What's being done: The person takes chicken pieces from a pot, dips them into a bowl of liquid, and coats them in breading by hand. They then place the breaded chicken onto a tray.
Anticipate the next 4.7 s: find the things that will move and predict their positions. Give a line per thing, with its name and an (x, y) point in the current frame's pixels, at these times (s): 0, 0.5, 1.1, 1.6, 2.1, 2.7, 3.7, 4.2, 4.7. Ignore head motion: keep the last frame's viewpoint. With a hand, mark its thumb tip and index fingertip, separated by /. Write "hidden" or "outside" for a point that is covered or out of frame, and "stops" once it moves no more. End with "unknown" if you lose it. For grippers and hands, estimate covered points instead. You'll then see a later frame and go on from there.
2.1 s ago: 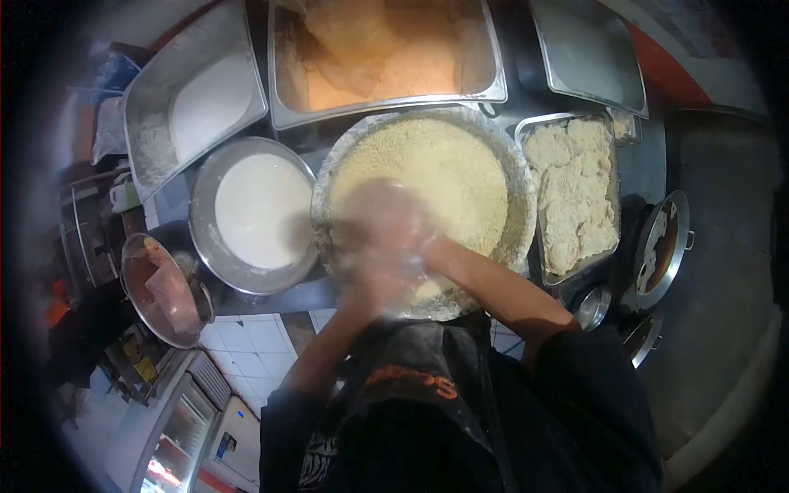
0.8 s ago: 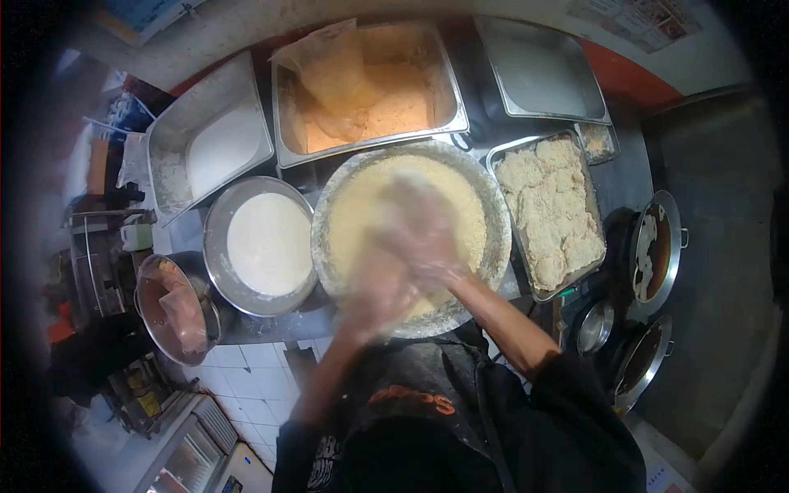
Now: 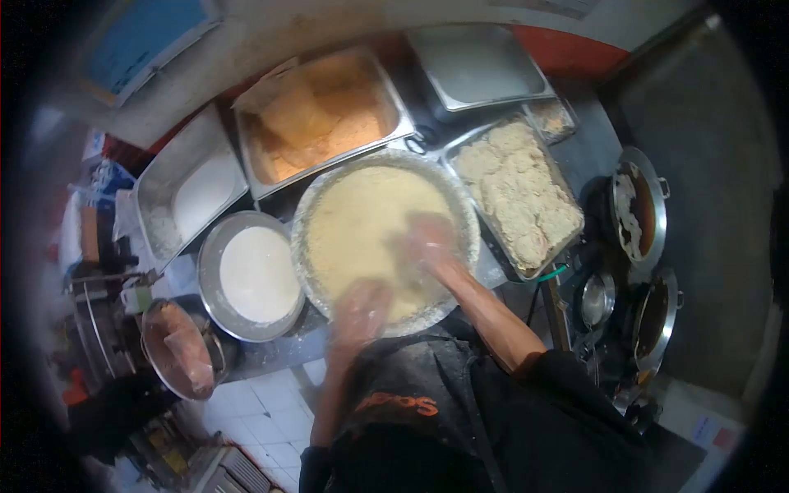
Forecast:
chicken piece: (409, 250) (399, 245) (475, 203) (549, 203) (555, 208) hidden hidden hidden hidden
chicken piece: hidden hidden hidden hidden hidden hidden (179, 366) (219, 351) (238, 326)
left hand: (390, 291)/(385, 285) (375, 285)/(373, 283) (372, 282)/(373, 282) (371, 277)/(370, 277) (366, 275)/(365, 275) (187, 372)/(184, 368) (182, 367)/(172, 359) (201, 358)/(202, 340) (220, 325)/(216, 314)
right hand: (395, 240)/(411, 224) (386, 232)/(395, 225) (494, 207)/(493, 184) (566, 194)/(565, 190) (571, 189)/(574, 188) (492, 186)/(492, 172) (326, 260)/(323, 237) (220, 351)/(216, 338) (239, 321)/(236, 307)

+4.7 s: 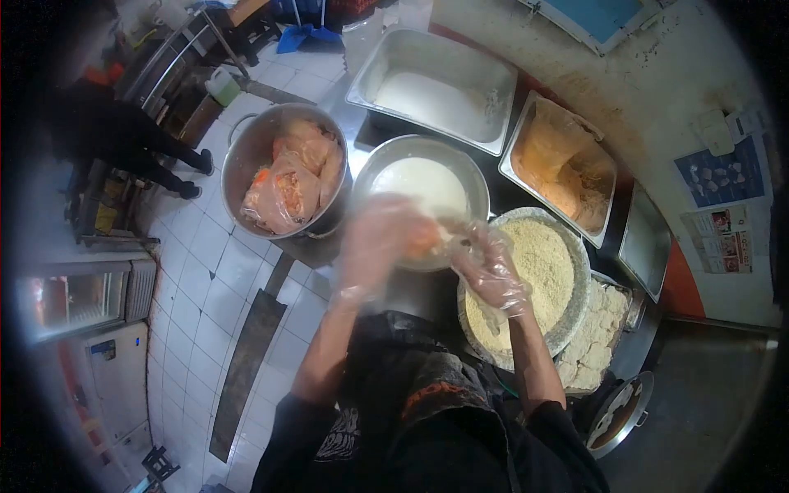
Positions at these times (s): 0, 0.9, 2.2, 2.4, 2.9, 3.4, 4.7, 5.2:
chicken piece: (427, 237) (439, 251) (434, 216) (428, 213) (438, 206) (416, 206) (422, 203) (534, 252)
left hand: (405, 215)/(404, 201) (435, 232)/(427, 206) (360, 243)/(359, 240) (362, 246)/(362, 242) (383, 251)/(380, 246) (515, 342)/(534, 313) (508, 340)/(524, 323) (496, 349)/(513, 330)
right hand: (449, 239)/(446, 223) (452, 242)/(454, 237) (438, 201)/(448, 198) (440, 189)/(457, 191) (467, 165)/(478, 174) (431, 200)/(444, 199) (435, 197)/(446, 201) (551, 249)/(544, 252)

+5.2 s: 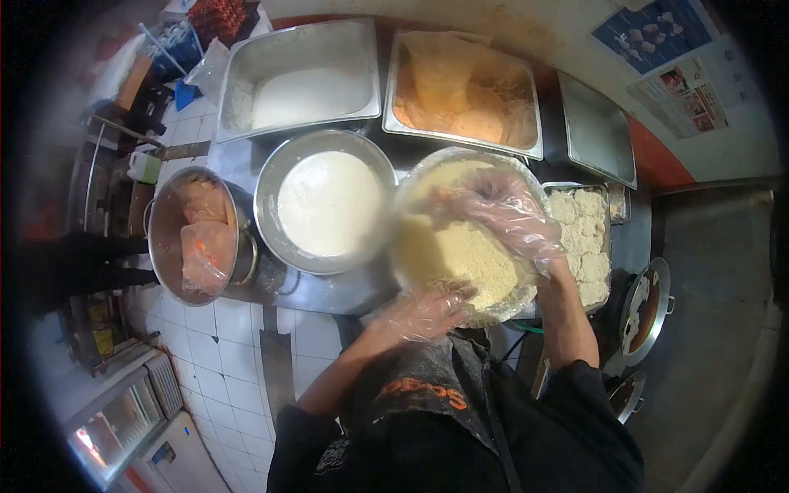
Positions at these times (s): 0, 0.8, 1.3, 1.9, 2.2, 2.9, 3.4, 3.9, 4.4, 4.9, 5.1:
chicken piece: (444, 203) (483, 226) (483, 226) hidden hidden hidden hidden hidden hidden hidden hidden
left hand: (462, 313)/(473, 286) (470, 280)/(441, 255) (484, 273)/(436, 258) (493, 272)/(464, 248) (476, 250)/(490, 208) (471, 268)/(466, 232) (468, 201)/(455, 173) (487, 274)/(489, 257) (454, 281)/(457, 263) (421, 280)/(426, 262) (442, 269)/(455, 250)
right hand: (448, 198)/(448, 202) (483, 266)/(488, 259) (484, 267)/(481, 273) (495, 262)/(487, 259) (501, 254)/(505, 236) (469, 262)/(472, 237) (506, 194)/(509, 191) (460, 207)/(453, 191) (446, 221)/(439, 200) (415, 234)/(409, 207) (402, 244)/(400, 210)

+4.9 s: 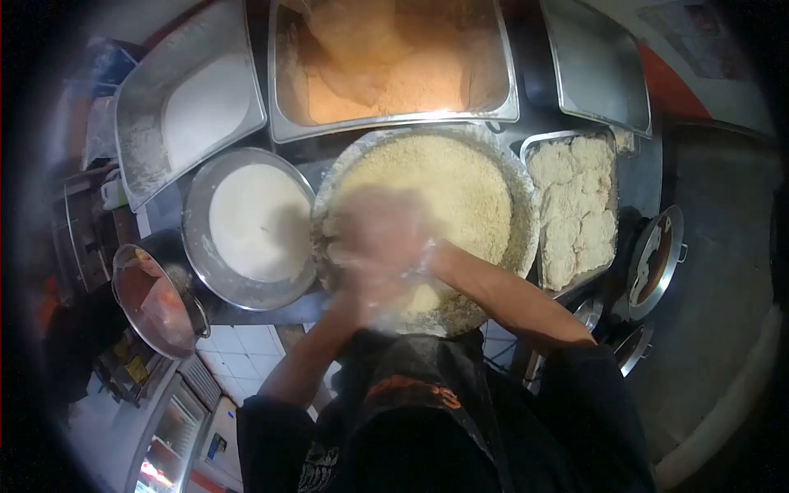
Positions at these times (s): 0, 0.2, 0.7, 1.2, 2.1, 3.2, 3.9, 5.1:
left hand: (388, 269)/(391, 247) (400, 274)/(410, 253) (442, 264)/(447, 238) (429, 263)/(434, 239) (403, 278)/(406, 238) (461, 253)/(463, 208) (417, 269)/(432, 255) (410, 282)/(415, 267)
right hand: (355, 248)/(344, 212) (346, 258)/(336, 215) (383, 234)/(374, 200) (392, 233)/(382, 202) (345, 239)/(340, 210) (491, 205)/(497, 172) (381, 214)/(373, 189) (373, 229)/(371, 195)

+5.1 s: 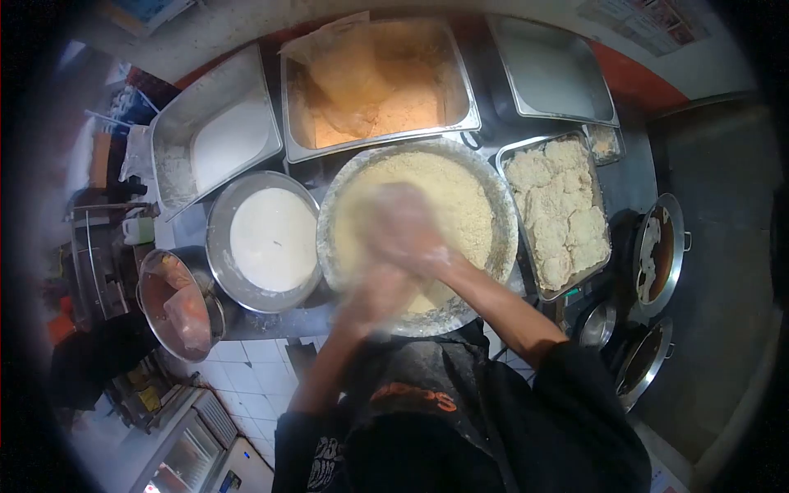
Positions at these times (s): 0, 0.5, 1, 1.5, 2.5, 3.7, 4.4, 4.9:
chicken piece: hidden hidden (437, 252) (433, 248) (454, 252) (590, 217) hidden hidden
left hand: (403, 276)/(407, 264) (458, 319)/(457, 303) (412, 294)/(408, 286) (404, 289)/(402, 283) (402, 286)/(401, 281) (415, 276)/(415, 268) (471, 134)/(450, 106) unknown
right hand: (365, 227)/(363, 201) (451, 238)/(461, 213) (424, 237)/(446, 229) (422, 228)/(435, 225) (472, 237)/(488, 221) (608, 202)/(610, 199) (564, 185)/(564, 162) (484, 198)/(475, 178)

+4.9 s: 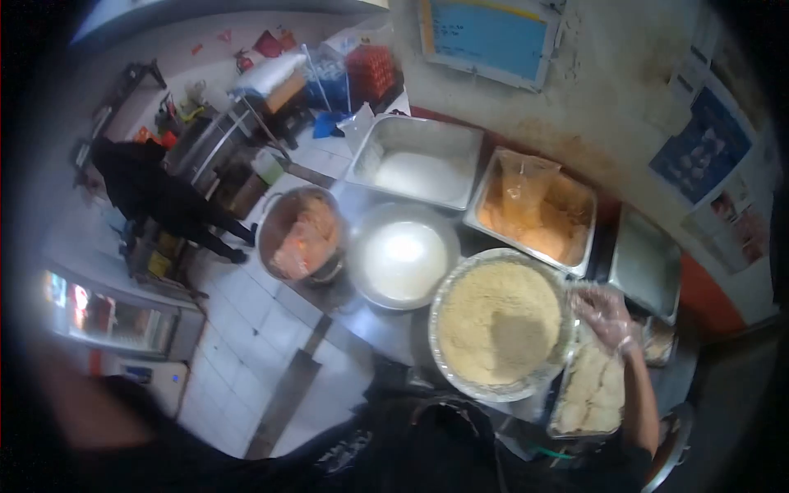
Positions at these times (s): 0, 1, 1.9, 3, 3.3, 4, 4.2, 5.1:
chicken piece: hidden hidden hidden (362, 255) (379, 271) (383, 278) (386, 282) (387, 275)
left hand: (319, 25)/(311, 18) (313, 259)/(309, 248) (298, 258)/(294, 245) (345, 251)/(356, 237) (362, 259)/(365, 241) (371, 262)/(379, 254) (370, 259)/(384, 256) (379, 261)/(378, 254)
right hand: (572, 299)/(571, 290) (462, 307)/(464, 292) (429, 307)/(430, 293) (377, 269)/(381, 255) (394, 280)/(396, 262) (394, 276)/(394, 264) (395, 279)/(393, 269) (397, 280)/(402, 265)

